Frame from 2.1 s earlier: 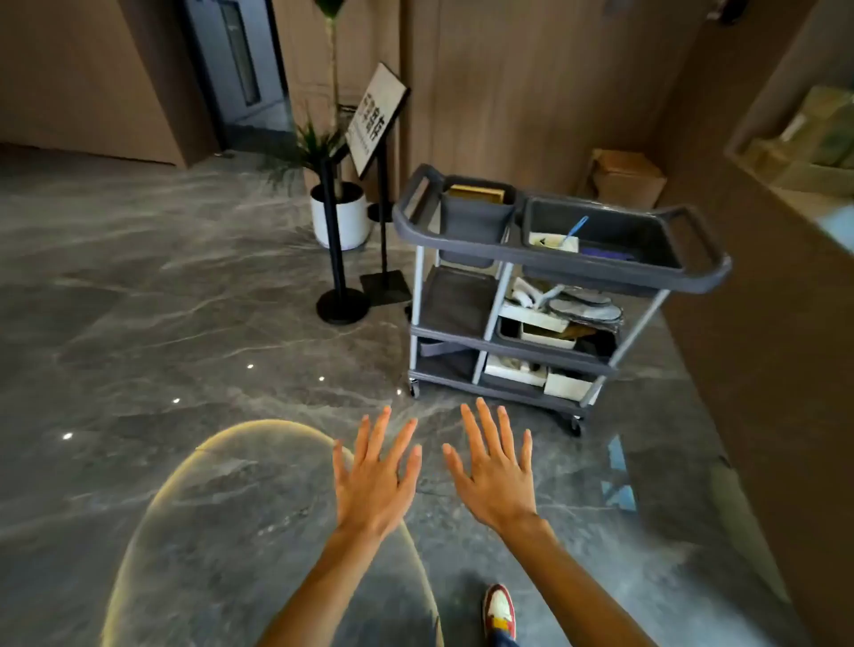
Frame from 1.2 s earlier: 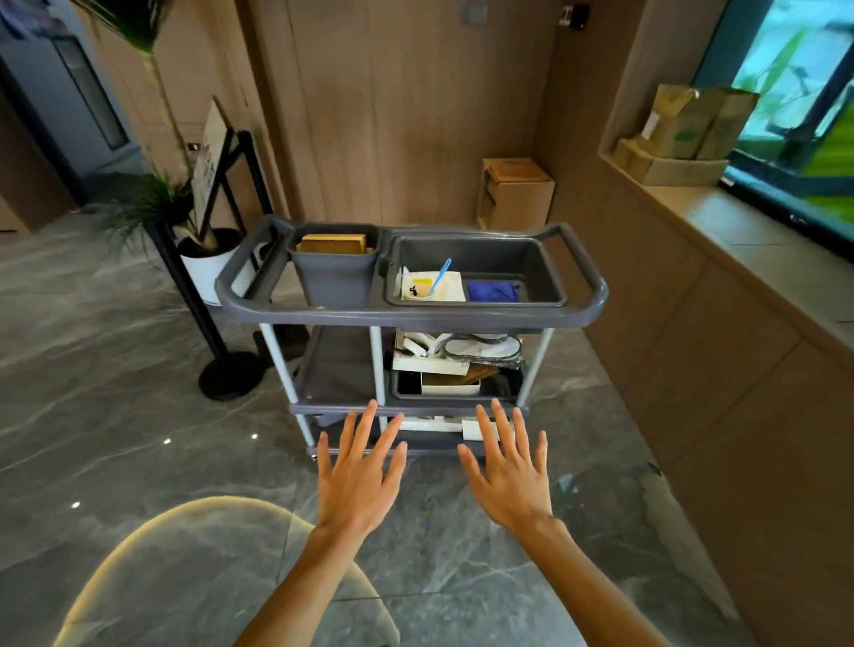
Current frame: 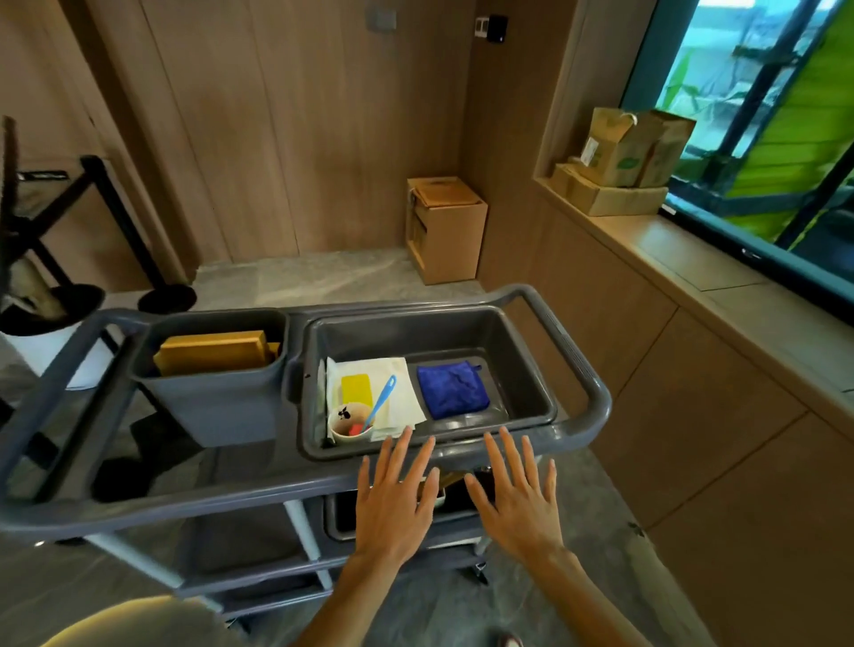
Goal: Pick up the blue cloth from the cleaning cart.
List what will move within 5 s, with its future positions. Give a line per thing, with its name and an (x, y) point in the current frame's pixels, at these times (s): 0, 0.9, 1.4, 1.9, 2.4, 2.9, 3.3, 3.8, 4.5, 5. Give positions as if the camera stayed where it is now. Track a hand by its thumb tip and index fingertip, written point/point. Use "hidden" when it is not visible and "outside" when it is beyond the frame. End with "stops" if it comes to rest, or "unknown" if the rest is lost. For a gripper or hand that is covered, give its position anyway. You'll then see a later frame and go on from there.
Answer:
blue cloth: (452, 388) (452, 388) (452, 388) (452, 388) (452, 388) (452, 388) (452, 388) (447, 379) (461, 346) (468, 286)
left hand: (435, 472)/(430, 432) (466, 383)/(456, 362) (466, 364)/(454, 347) (449, 367)/(435, 353) (440, 384)/(432, 377) (436, 397)/(425, 385) (431, 392)/(422, 388) (427, 383)/(419, 378) (432, 352)/(432, 347) (436, 290)/(432, 280)
right hand: (471, 477)/(492, 432) (503, 380)/(507, 353) (497, 370)/(499, 344) (475, 364)/(476, 339) (469, 386)/(466, 373) (475, 388)/(469, 376) (471, 377)/(467, 370) (477, 383)/(469, 374) (487, 347)/(480, 340) (498, 282)/(489, 276)

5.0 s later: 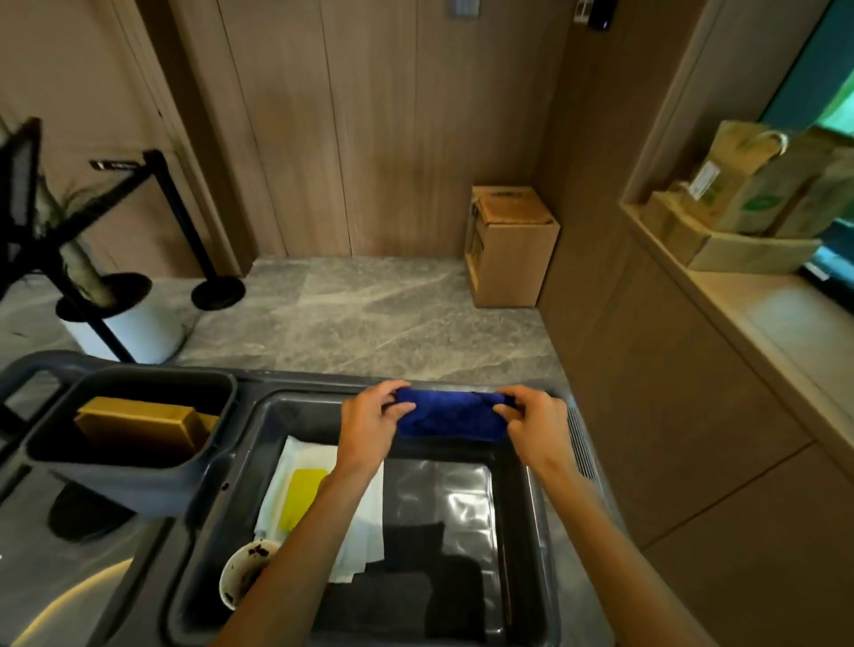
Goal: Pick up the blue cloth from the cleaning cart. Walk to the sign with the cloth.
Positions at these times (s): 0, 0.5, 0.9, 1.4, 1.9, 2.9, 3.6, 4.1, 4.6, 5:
blue cloth: (452, 414) (442, 333) (418, 325) (309, 386) (73, 531) hidden hidden hidden hidden hidden
left hand: (408, 407)/(407, 389) (387, 325)/(381, 313) (359, 319)/(352, 307) (232, 408)/(229, 396) outside unknown
right hand: (505, 407)/(494, 395) (502, 317)/(494, 310) (480, 300)/(474, 290) (373, 341)/(362, 339) (163, 449)/(154, 443) unknown

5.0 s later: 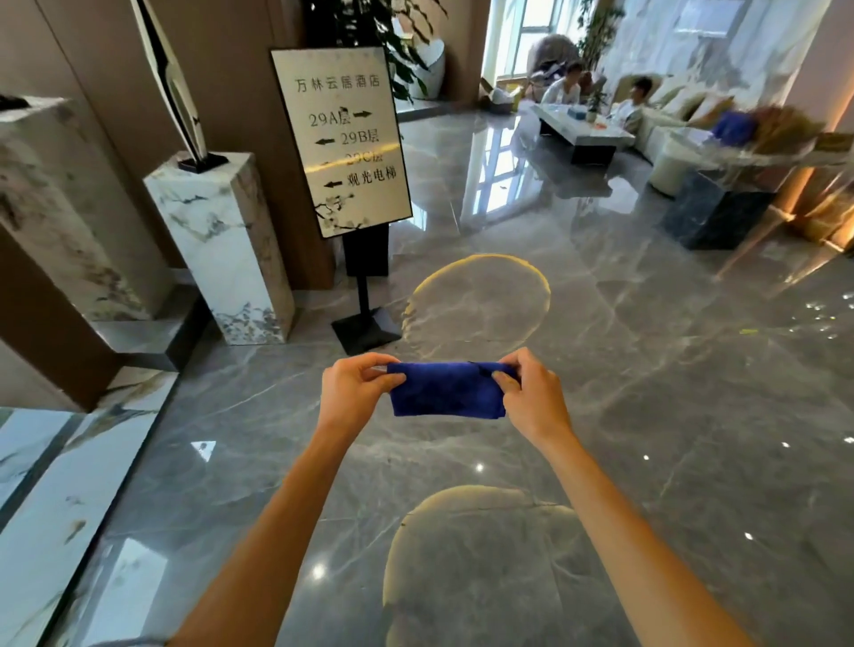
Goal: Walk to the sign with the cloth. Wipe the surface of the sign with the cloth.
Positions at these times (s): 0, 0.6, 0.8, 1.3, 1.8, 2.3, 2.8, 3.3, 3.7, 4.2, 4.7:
blue cloth: (448, 390) (415, 300) (416, 267) (421, 221) (407, 201) (383, 173) (376, 161) (381, 145) (381, 130) (375, 135) (366, 125)
left hand: (396, 375)/(401, 364) (377, 297)/(385, 280) (381, 264)/(387, 249) (392, 217)/(399, 202) (380, 197)/(382, 192) (358, 172)/(360, 166) (353, 160)/(351, 157) (360, 144)/(362, 138) (367, 133)/(364, 130) (364, 129)/(360, 125) (346, 116)/(346, 109)
right hand: (502, 373)/(500, 371) (457, 284)/(452, 284) (452, 253)/(448, 253) (447, 212)/(446, 213) (431, 189)/(429, 188) (404, 162)/(403, 162) (395, 151)/(395, 149) (395, 137)/(393, 135) (392, 117)/(393, 122) (381, 124)/(372, 136) (376, 120)/(367, 129)

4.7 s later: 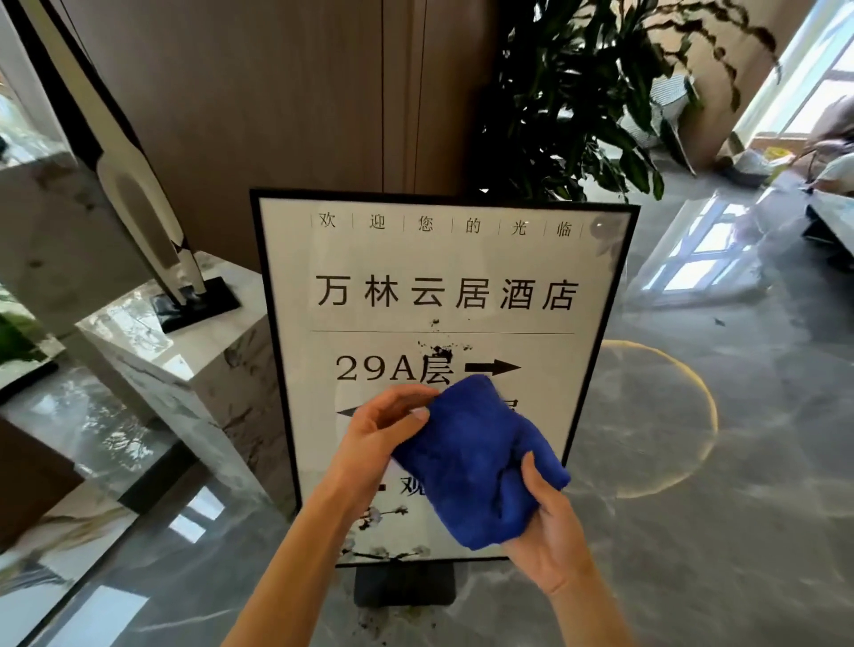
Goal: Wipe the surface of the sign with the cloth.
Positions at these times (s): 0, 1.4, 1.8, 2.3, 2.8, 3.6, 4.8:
blue cloth: (478, 458) (457, 326) (381, 380) (548, 321) (404, 307) (509, 328) (481, 317)
left hand: (427, 413)/(435, 393) (296, 365)/(288, 330) (299, 368)/(288, 333) (294, 365)/(290, 329) (298, 371)/(290, 330) stops
right hand: (516, 448)/(483, 438) (442, 330)/(472, 294) (355, 410)/(348, 364) (540, 320)/(575, 285) (372, 326)/(394, 280) (498, 334)/(519, 293) (459, 340)/(465, 296)

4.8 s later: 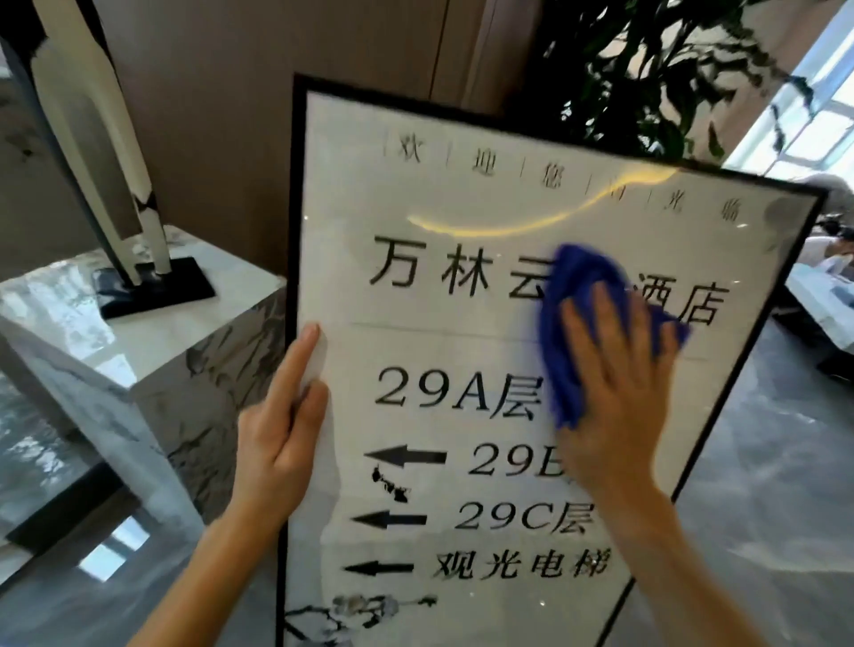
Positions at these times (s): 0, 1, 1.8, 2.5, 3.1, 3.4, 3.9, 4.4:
blue cloth: (600, 330) (390, 489) (643, 470) (383, 586) (636, 515) (444, 532) (548, 577) (479, 605)
left hand: (320, 384)/(315, 325) (304, 447)/(306, 406) (308, 516)/(307, 470) (303, 504)/(300, 471) (307, 536)/(298, 491) (305, 531)/(297, 487) (307, 529)/(301, 491) (299, 546)/(297, 513)
right hand: (554, 360)/(581, 296) (351, 525)/(353, 476) (639, 469)/(643, 463) (386, 605)/(360, 572) (610, 516)/(638, 488) (401, 557)/(428, 506) (531, 594)/(535, 558) (445, 607)/(476, 574)

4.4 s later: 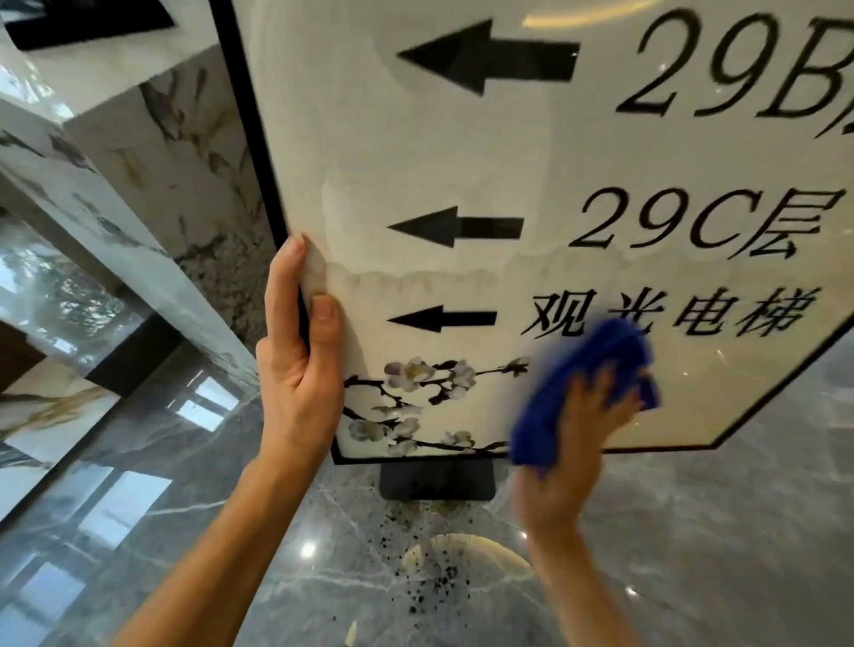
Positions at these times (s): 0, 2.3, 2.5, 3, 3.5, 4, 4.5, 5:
blue cloth: (584, 390) hidden hidden outside outside hidden outside outside

